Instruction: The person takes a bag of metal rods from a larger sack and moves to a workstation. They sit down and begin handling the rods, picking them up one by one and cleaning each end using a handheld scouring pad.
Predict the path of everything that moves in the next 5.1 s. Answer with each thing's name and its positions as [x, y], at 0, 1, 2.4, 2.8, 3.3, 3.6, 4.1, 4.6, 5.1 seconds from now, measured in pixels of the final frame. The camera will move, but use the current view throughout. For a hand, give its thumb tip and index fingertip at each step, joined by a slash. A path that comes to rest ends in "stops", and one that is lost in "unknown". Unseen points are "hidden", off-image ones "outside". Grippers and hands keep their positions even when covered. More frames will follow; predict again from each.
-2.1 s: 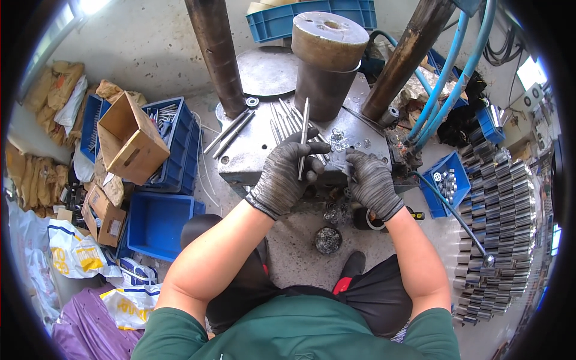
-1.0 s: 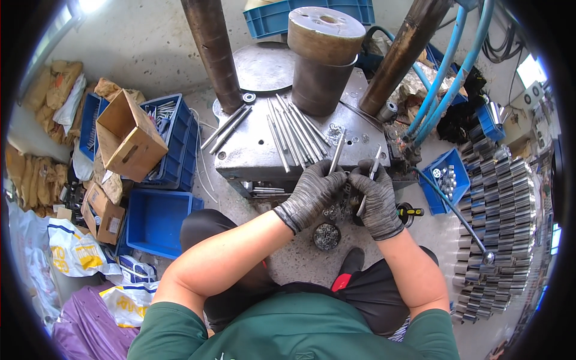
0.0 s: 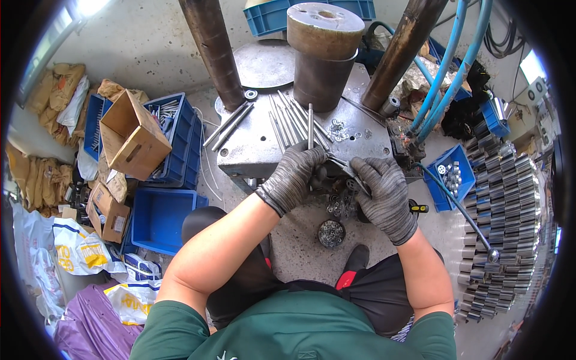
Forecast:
metal circlip pliers: [353, 175] [384, 163] [365, 189] [361, 189] [377, 167] [373, 175] [357, 167] [355, 156] [376, 153]
steel rod: [311, 142] [337, 151] [337, 177] [324, 163] [237, 123] [236, 123] [236, 129] stops
steel rod: [278, 139] [278, 139] [278, 139] [278, 139] [278, 139] [278, 139] [278, 139] [268, 130] [287, 151]
left hand: [326, 151]/[322, 152] [328, 160]/[336, 144] [336, 170]/[343, 171] [325, 156]/[336, 158] [242, 133]/[254, 119] [239, 128]/[240, 120] [272, 135]/[264, 120] [264, 142]/[258, 115] [295, 133]/[298, 126]
right hand: [366, 186]/[356, 162] [384, 178]/[382, 153] [366, 203]/[356, 177] [363, 211]/[347, 186] [366, 187]/[366, 170] [370, 183]/[369, 167] [366, 174]/[364, 156] [361, 163]/[359, 149] [358, 159]/[364, 149]

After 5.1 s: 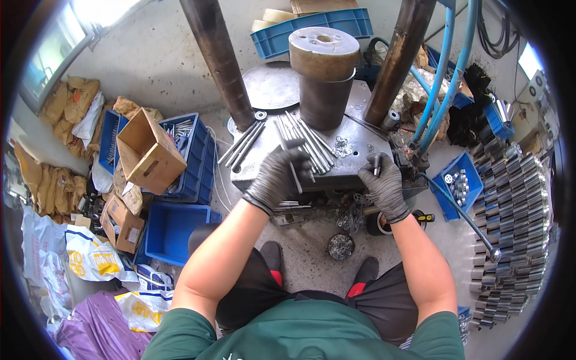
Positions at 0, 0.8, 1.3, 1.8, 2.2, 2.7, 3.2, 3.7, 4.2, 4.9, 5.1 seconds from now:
metal circlip pliers: [377, 166] [373, 179] [358, 186] [351, 191] [381, 161] [398, 167] [355, 183] [354, 184] [381, 177] [370, 191] [379, 182]
steel rod: [292, 166] [335, 176] [330, 174] [333, 174] [321, 175] [317, 174] [314, 174] [314, 174] [328, 172] [339, 182] [347, 172]
left hand: [299, 150]/[303, 143] [351, 181]/[348, 183] [347, 182]/[344, 178] [348, 182]/[346, 178] [337, 171]/[334, 168] [335, 168]/[329, 165] [327, 166]/[329, 170] [328, 165]/[325, 168] [329, 173]/[334, 160] [336, 190]/[346, 173] [333, 188]/[348, 168]
right hand: [361, 172]/[366, 162] [355, 186]/[360, 173] [355, 189]/[356, 177] [356, 191]/[353, 181] [374, 164]/[380, 157] [393, 155]/[393, 146] [370, 196]/[360, 169] [369, 195]/[357, 172] [380, 189]/[378, 166] [377, 208]/[369, 184] [383, 202]/[374, 180]

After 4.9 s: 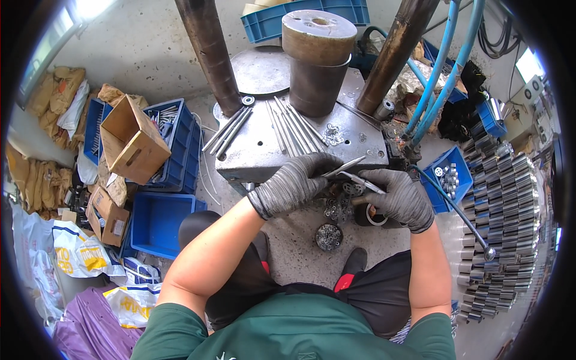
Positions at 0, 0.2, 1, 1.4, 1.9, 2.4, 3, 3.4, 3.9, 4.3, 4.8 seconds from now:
metal circlip pliers: [364, 183] [375, 174] [355, 190] [349, 187] [370, 172] [365, 162] [376, 166] [370, 175] [351, 177] [349, 177] [380, 167]
steel rod: [333, 172] [342, 162] [344, 168] [337, 156] [315, 140] [296, 138] [326, 156] [330, 164] [306, 147] [309, 148] [325, 153]
left hand: [329, 181]/[340, 163] [327, 179]/[343, 158] [331, 167]/[342, 159] [318, 160]/[338, 153] [314, 158]/[322, 136] [308, 143]/[313, 133] [338, 168]/[334, 161] [341, 173]/[339, 169] [322, 155]/[316, 153] [324, 158]/[318, 157] [323, 158]/[328, 149]
right hand: [371, 200]/[364, 175] [378, 195]/[369, 172] [361, 206]/[348, 183] [347, 208]/[339, 173] [369, 177]/[369, 165] [371, 168]/[373, 161] [356, 177]/[362, 169] [351, 185]/[355, 165] [364, 192]/[357, 164] [364, 191]/[356, 164] [377, 181]/[375, 157]

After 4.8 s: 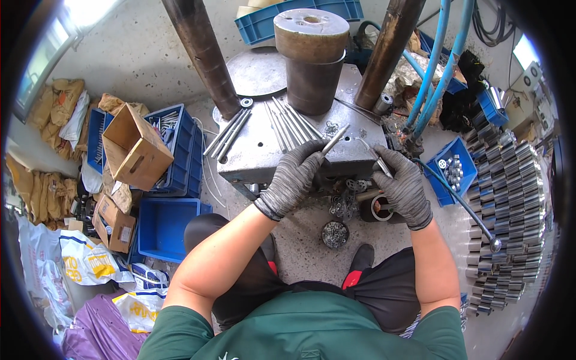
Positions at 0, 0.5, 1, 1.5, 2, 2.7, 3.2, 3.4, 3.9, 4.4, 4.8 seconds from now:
metal circlip pliers: [380, 162] [382, 167] [368, 183] [363, 189] [366, 187] [364, 185] [373, 170] [376, 168] [368, 168] [346, 154] [350, 147]
steel rod: [324, 150] [329, 158] [334, 174] [333, 178] [341, 175] [335, 168] [292, 142] [239, 133] stops
left hand: [322, 156]/[327, 146] [319, 163]/[327, 149] [333, 167]/[340, 165] [336, 171]/[341, 174] [339, 169]/[345, 172] [333, 163]/[338, 172] [299, 149]/[295, 141] [244, 143]/[256, 126] [256, 137]/[253, 128] [269, 138]/[265, 125] [266, 138]/[258, 122]
right hand: [378, 175]/[375, 152] [383, 178]/[379, 155] [371, 199]/[363, 175] [366, 202]/[357, 179] [372, 200]/[364, 177] [365, 204]/[356, 180] [371, 192]/[365, 166] [374, 186]/[370, 164] [374, 176]/[369, 161] [356, 158]/[350, 146] [361, 158]/[358, 143]

